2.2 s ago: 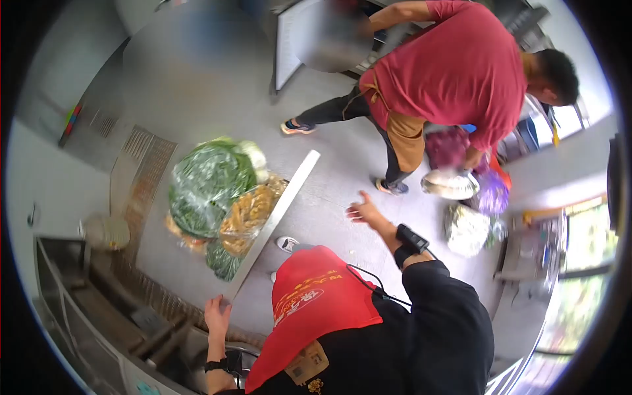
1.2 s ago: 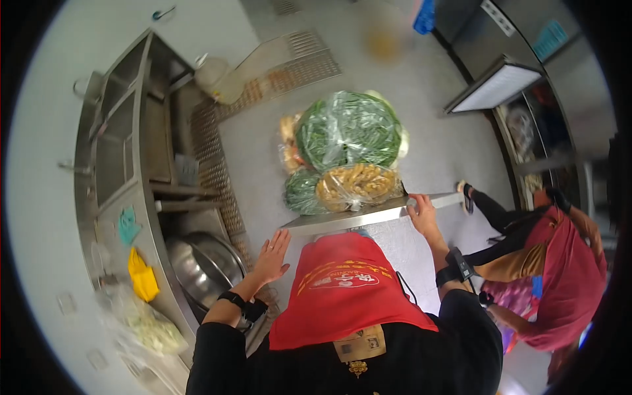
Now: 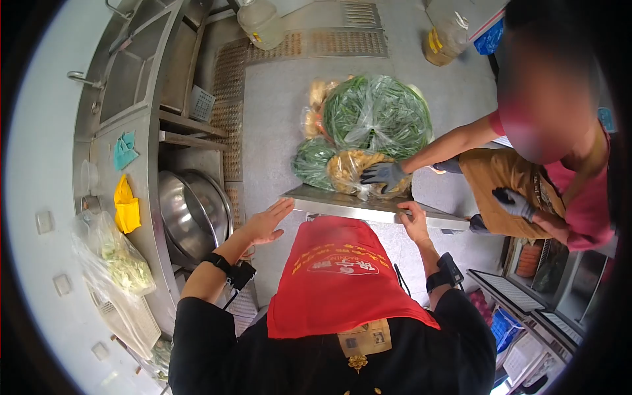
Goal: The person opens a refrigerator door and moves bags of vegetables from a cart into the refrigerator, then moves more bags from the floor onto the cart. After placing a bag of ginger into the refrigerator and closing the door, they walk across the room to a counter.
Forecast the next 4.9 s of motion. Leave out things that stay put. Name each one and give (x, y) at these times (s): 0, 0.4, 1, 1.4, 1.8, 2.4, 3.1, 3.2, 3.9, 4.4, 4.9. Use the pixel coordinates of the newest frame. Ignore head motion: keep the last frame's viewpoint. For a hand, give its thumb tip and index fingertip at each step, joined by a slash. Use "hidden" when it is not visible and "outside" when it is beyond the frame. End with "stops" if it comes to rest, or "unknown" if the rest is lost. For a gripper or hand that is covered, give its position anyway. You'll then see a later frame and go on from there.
left hand: (280, 231)/(293, 205) (279, 234)/(290, 207) (279, 233)/(291, 207) (279, 234)/(291, 207) (278, 232)/(287, 209) (202, 235)/(211, 228) (206, 119)/(210, 116) (213, 101)/(215, 99) (253, 3)/(261, 10) outside outside
right hand: (401, 216)/(401, 209) (402, 216)/(401, 209) (401, 215)/(401, 209) (402, 215)/(401, 209) (387, 213)/(386, 207) (321, 199)/(325, 194) (327, 177)/(330, 176) (314, 169)/(316, 167) (282, 44)/(280, 49) (347, 30)/(344, 33) (438, 48)/(436, 51)

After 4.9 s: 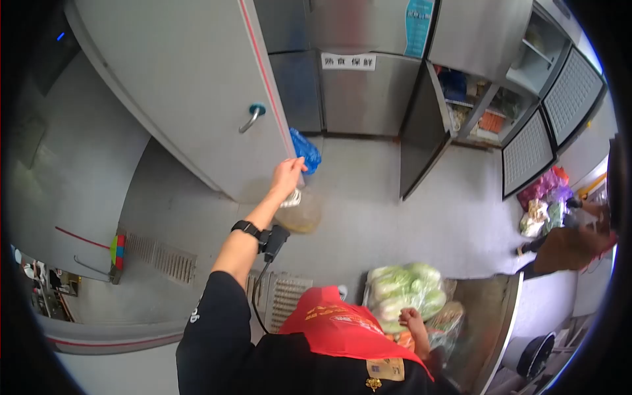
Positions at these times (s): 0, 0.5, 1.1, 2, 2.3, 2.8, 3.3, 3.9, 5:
lower fridge door with white label: (363, 96) (363, 96) (361, 94) (404, 106) (420, 114) (429, 129) (436, 125) stops
left hand: (300, 164)/(301, 165) (337, 64)/(327, 60) (327, 55)/(323, 52) (394, 115)/(407, 108) (427, 129)/(439, 120) (445, 136)/(461, 131) (427, 153)/(437, 157) (426, 132)/(439, 128) (327, 126)/(335, 118)
right hand: (403, 312)/(402, 313) (418, 246)/(420, 250) (420, 195)/(419, 198) (424, 244)/(422, 245) (414, 264)/(412, 266) (387, 260)/(384, 261) (355, 277)/(352, 277) (336, 333)/(334, 333) (354, 310)/(353, 309)

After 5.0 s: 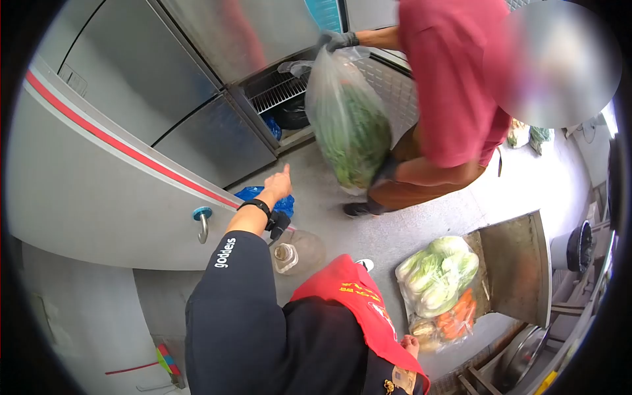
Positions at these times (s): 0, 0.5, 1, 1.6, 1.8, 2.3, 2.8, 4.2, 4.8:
left hand: (285, 186)/(287, 169) (319, 237)/(330, 234) (326, 243)/(337, 240) (316, 247)/(325, 242) (327, 245)/(335, 239) (320, 283)/(345, 269) (338, 272)/(347, 258) (351, 272)/(354, 260) (397, 345)/(396, 337)
right hand: (407, 337)/(406, 336) (417, 328)/(416, 327) (414, 327)/(413, 328) (416, 326)/(414, 327) (412, 332)/(411, 333) (407, 328)/(406, 328) (413, 322)/(409, 326) (404, 346)/(403, 341) outside/(394, 391)

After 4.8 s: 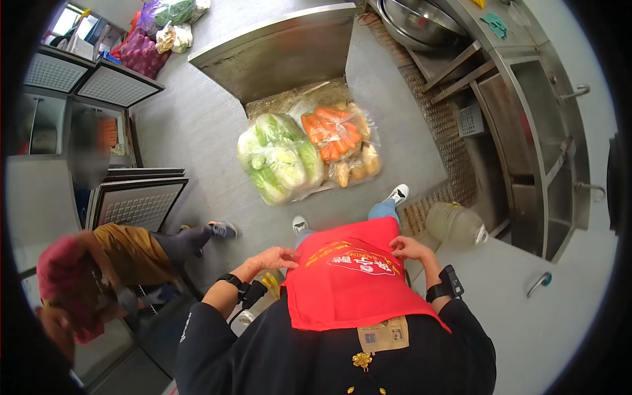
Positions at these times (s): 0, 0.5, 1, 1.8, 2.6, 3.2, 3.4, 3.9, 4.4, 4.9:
left hand: (297, 267)/(299, 256) (419, 211)/(413, 210) (442, 166)/(434, 168) (461, 116)/(452, 123) (437, 126)/(429, 128) (432, 105)/(423, 111) (393, 63)/(385, 73) outside outside outside
right hand: (392, 255)/(390, 246) (483, 197)/(479, 192) (489, 143)/(484, 141) (468, 62)/(462, 65) (403, 23)/(390, 21) (346, 3)/outside outside outside outside outside

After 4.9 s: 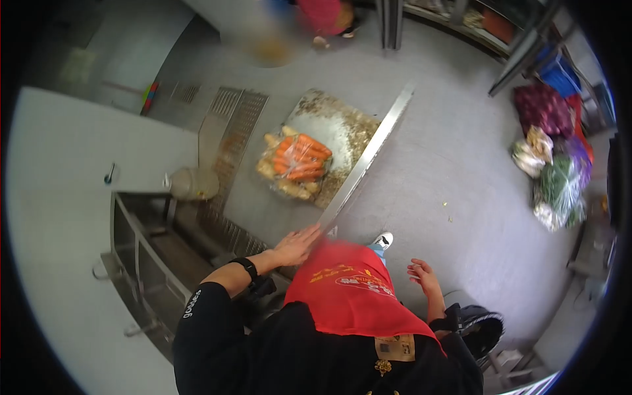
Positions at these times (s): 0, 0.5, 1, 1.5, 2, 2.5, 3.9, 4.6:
steel platform cart: (348, 158) (349, 160) (344, 154) (347, 159) (352, 135) stops
plain steel lower fridge door, right-hinged: (518, 61) (518, 61) (518, 61) (518, 61) (518, 61) (518, 61) (518, 61) (516, 44)
left hand: (307, 253)/(320, 229) (305, 250)/(315, 229) (303, 250)/(316, 232) (300, 248)/(313, 230) (287, 232)/(286, 213) (470, 145)/(479, 132) (544, 116)/(543, 111) (538, 51)/(531, 44)
right hand: (415, 265)/(412, 260) (404, 244)/(401, 239) (401, 245)/(400, 240) (396, 249)/(394, 243) (420, 267)/(418, 261) (504, 272)/(501, 267) (581, 207)/(577, 206) (559, 143)/(561, 145)

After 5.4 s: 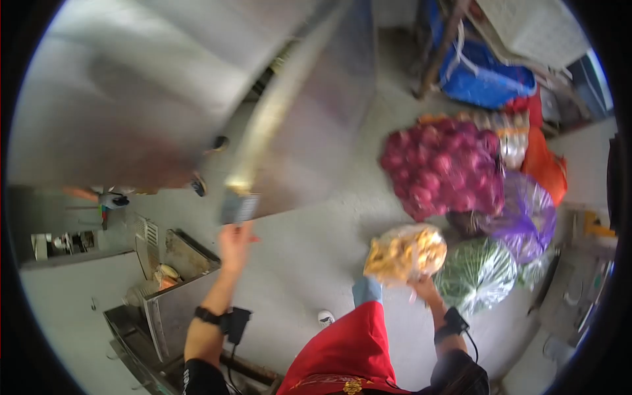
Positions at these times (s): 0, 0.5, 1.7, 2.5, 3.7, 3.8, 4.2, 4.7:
clear bag of ginger: (406, 254) (276, 305) (194, 167) (204, 159) (182, 105) (186, 92) (216, 37) hidden
plain steel lower fridge door, left-hinged: (217, 71) (217, 71) (217, 71) (192, 98) (174, 145) stops
plain steel lower fridge door, right-hinged: (301, 128) (381, 125) stops
left hand: (250, 222)/(250, 230) (204, 334)/(205, 311) (142, 96)/(143, 84) (154, 110)/(158, 105) (139, 127)/(152, 131) (146, 114)/(159, 117) (174, 52)/(183, 48) (187, 29)/(190, 25)
right hand: (408, 282)/(407, 277) (235, 350)/(234, 342) (134, 172)/(133, 169) (156, 152)/(155, 151) (130, 108)/(130, 104) (133, 99)/(134, 96) (144, 66)/(145, 54) (162, 61)/(164, 59)

